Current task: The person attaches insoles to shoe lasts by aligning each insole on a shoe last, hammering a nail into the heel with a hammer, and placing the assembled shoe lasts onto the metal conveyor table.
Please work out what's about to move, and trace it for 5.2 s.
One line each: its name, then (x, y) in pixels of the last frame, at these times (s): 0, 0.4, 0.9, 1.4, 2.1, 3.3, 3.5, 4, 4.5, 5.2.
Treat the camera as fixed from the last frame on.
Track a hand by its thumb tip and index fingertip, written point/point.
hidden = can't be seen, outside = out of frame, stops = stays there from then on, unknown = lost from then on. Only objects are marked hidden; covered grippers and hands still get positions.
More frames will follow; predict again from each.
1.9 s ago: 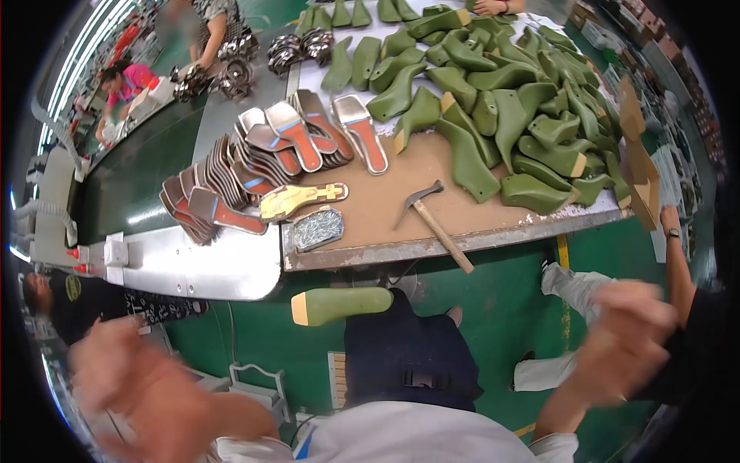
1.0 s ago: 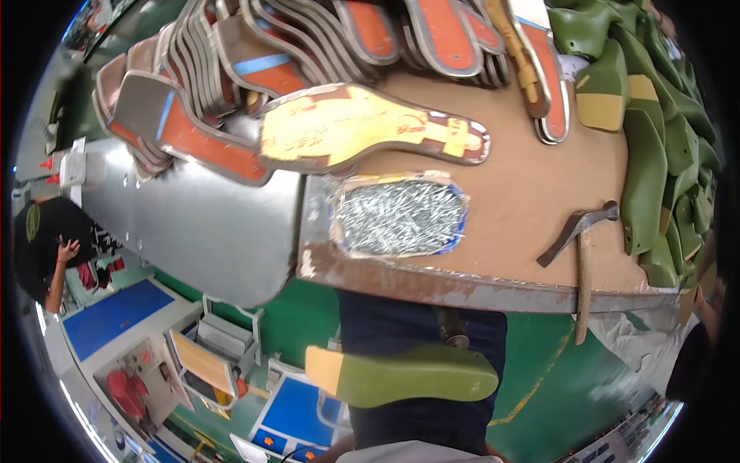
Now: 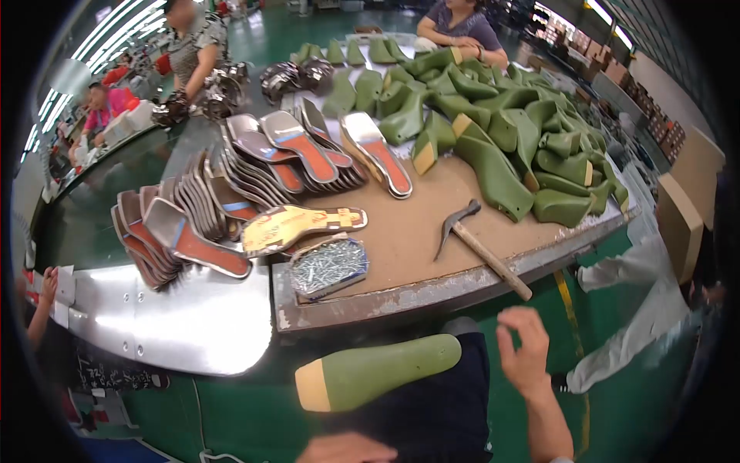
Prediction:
yellow-backed insole: (303, 227) (304, 226) (297, 227) (298, 228) (318, 206) (309, 234) (315, 243) (371, 346) (371, 362) (368, 369)
left hand: (379, 459)/(384, 448) (325, 226)/(324, 218) (357, 209)/(352, 203) (335, 234)/(328, 213) (352, 232)/(356, 197) (346, 265)/(352, 232) (347, 268)/(342, 229) (412, 372)/(409, 326) (418, 380)/(420, 341) (445, 352)/(449, 343)
right hand: (503, 329)/(504, 317) (491, 265)/(486, 246) (492, 264)/(486, 244) (452, 255)/(452, 233) (495, 366)/(496, 358) (534, 326)/(542, 315) (540, 322)/(535, 312) (506, 348)/(504, 338) (488, 345)/(487, 321) (455, 363)/(455, 340)

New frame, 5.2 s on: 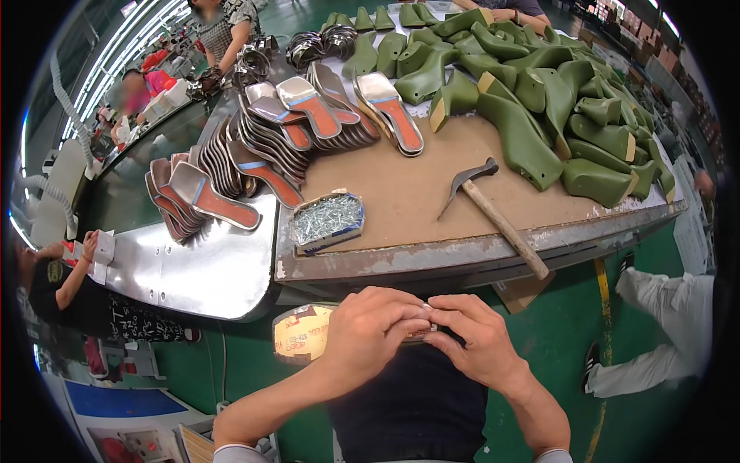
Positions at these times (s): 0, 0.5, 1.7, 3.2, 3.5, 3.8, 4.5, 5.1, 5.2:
wooden-handled hammer: (497, 220) (489, 208) (488, 295) (560, 332) (545, 314) (486, 323) (512, 230) (504, 201) (504, 201)
left hand: (416, 323)/(421, 313) (412, 327)/(424, 317) (385, 353)/(380, 302) (391, 349)/(382, 312) (391, 351)/(380, 313) (393, 349)/(382, 312) (392, 350)/(382, 310) (322, 222)/(317, 220) (324, 220)/(319, 218)
right hand: (428, 338)/(428, 311) (510, 231)/(513, 204) (472, 339)/(480, 319) (535, 390)/(534, 370) (534, 394)/(550, 355) (499, 393)/(508, 353) (528, 292)/(528, 258) (468, 247)/(461, 248) (476, 252)/(468, 252)

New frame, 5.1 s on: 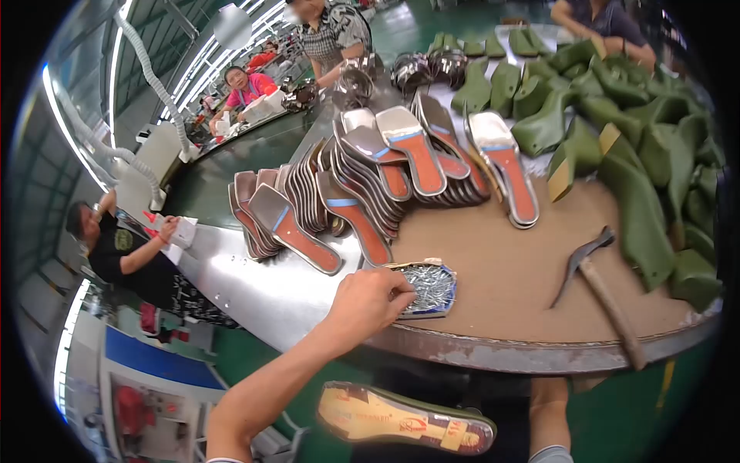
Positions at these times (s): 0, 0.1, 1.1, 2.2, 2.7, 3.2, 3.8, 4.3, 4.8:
wooden-handled hammer: (605, 295) (605, 295) (605, 295) (605, 295) (595, 278) (610, 383) outside (546, 442) (561, 453)
black metal pincers: hidden hidden (498, 384) (517, 393) (508, 276) stops
left hand: (404, 296)/(400, 290) (407, 293)/(402, 289) (413, 421)/(429, 404) (440, 435)/(440, 431) (454, 439)/(457, 433) (454, 437)/(458, 433) (456, 445)/(456, 439) (438, 459)/(458, 416) (446, 462)/(460, 421)
right hand: (556, 325)/(549, 324) (562, 333)/(555, 330) outside/(462, 431) (504, 422)/(519, 407) (602, 322)/(609, 289) (591, 453)/(614, 408) unknown

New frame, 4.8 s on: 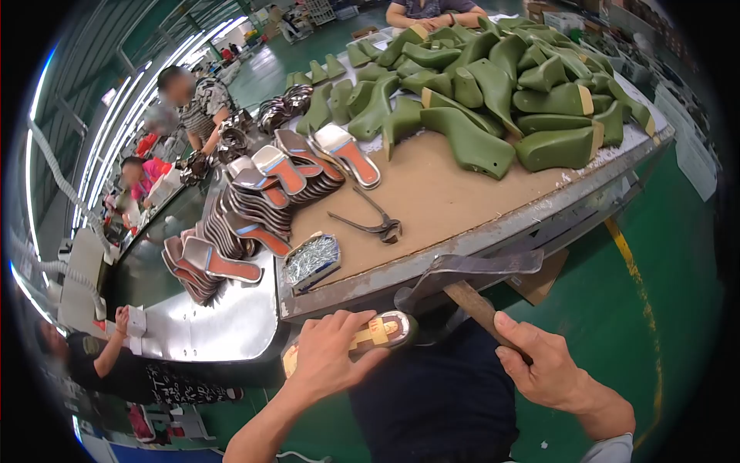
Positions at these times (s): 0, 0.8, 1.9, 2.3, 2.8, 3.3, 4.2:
wooden-handled hammer: (474, 303) (570, 219) (466, 208) (475, 214) stops
green shoe last: (353, 345) (353, 345) (148, 328) (177, 350) (186, 359) (187, 361) (166, 327)
yellow-backed insole: (348, 340) (319, 357) (180, 362) (155, 359) (154, 374) (150, 375) hidden
left hand: (386, 354)/(371, 313) (375, 360)/(359, 327) (133, 321)/(130, 306) (173, 355)/(167, 354) (192, 375)/(185, 371) (202, 375)/(188, 374) (178, 339)/(169, 347)
right hand: (498, 353)/(497, 312) (493, 351)/(481, 310) (503, 245)/(499, 219) (469, 292)/(473, 264) (454, 316)/(456, 290) (448, 321)/(450, 297) (463, 327)/(465, 315)

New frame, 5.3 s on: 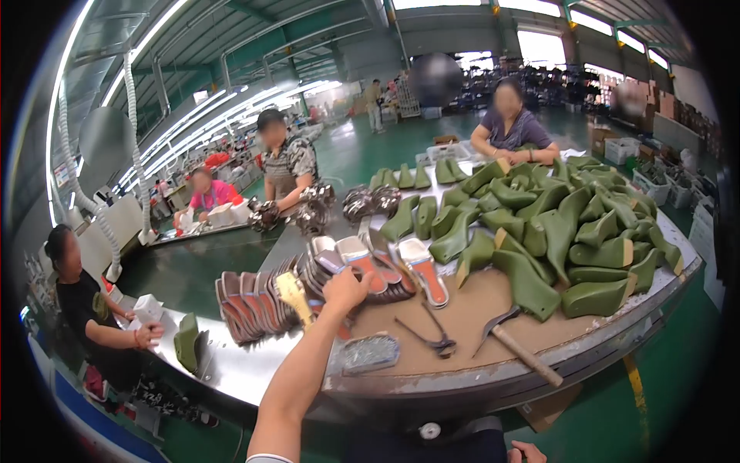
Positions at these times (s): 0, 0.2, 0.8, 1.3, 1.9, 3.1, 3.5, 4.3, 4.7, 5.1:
wooden-handled hammer: (518, 347) (518, 347) (518, 347) (518, 347) (518, 347) (518, 347) (518, 347) (516, 390) (509, 428) (514, 423)
green shoe last: (528, 285) (528, 285) (524, 272) (364, 435) (395, 422) (380, 426) (375, 427) (385, 430) stops
orange and silver insole with yellow back: (362, 263) (357, 263) (334, 338) (376, 404) (398, 399) (375, 417) (372, 420) (386, 427) stops
left hand: (370, 276)/(350, 275) (373, 265)/(367, 270) (352, 340)/(352, 327) (330, 430)/(379, 411) (332, 396)/(332, 364) (369, 339)/(370, 335) (409, 412)/(412, 399) (427, 421)/(428, 419) (429, 425)/(428, 422) (417, 444)/(422, 407)
right hand: (515, 451)/(512, 443) (552, 386)/(560, 372) (533, 308)/(549, 278) outside/(403, 444) (446, 432)/(449, 396) (421, 438)/(414, 411) (412, 444)/(415, 410) (523, 424)/(526, 398) (510, 457)/(508, 435) (508, 459)/(521, 433)

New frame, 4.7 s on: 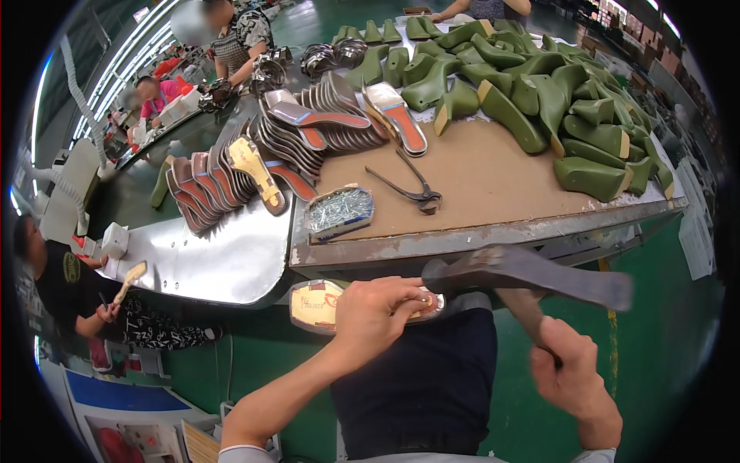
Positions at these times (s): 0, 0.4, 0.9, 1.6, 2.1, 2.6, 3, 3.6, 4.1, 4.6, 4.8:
wooden-handled hammer: (526, 310) (518, 304) (512, 307) (625, 283) (471, 302) (512, 300) (509, 205) (507, 193) stops
green shoe last: (367, 313) (367, 313) (367, 313) (367, 313) (367, 313) (367, 313) (367, 311) (143, 238) (148, 252) stops
orange and silver insole with yellow back: (365, 304) (372, 303) (383, 303) (367, 309) (368, 306) (367, 307) (363, 305) hidden hidden hidden hidden
left hand: (422, 303)/(420, 298) (408, 329)/(410, 278) (413, 332)/(418, 286) (411, 331)/(408, 290) (411, 328)/(409, 288) (412, 330)/(410, 289) (412, 331)/(406, 283) (141, 260)/(135, 271) (154, 268)/(143, 274) (280, 177)/(251, 162) (266, 176)/(240, 163)
right hand: (528, 352)/(534, 322) (515, 351)/(526, 318) (521, 350)/(537, 318) (566, 354)/(594, 322) (502, 347)/(492, 317) (513, 349)/(523, 317) (531, 250)/(528, 220) (524, 229)/(520, 201) (528, 223)/(520, 200) (528, 236)/(530, 213) (563, 180)/(580, 157)

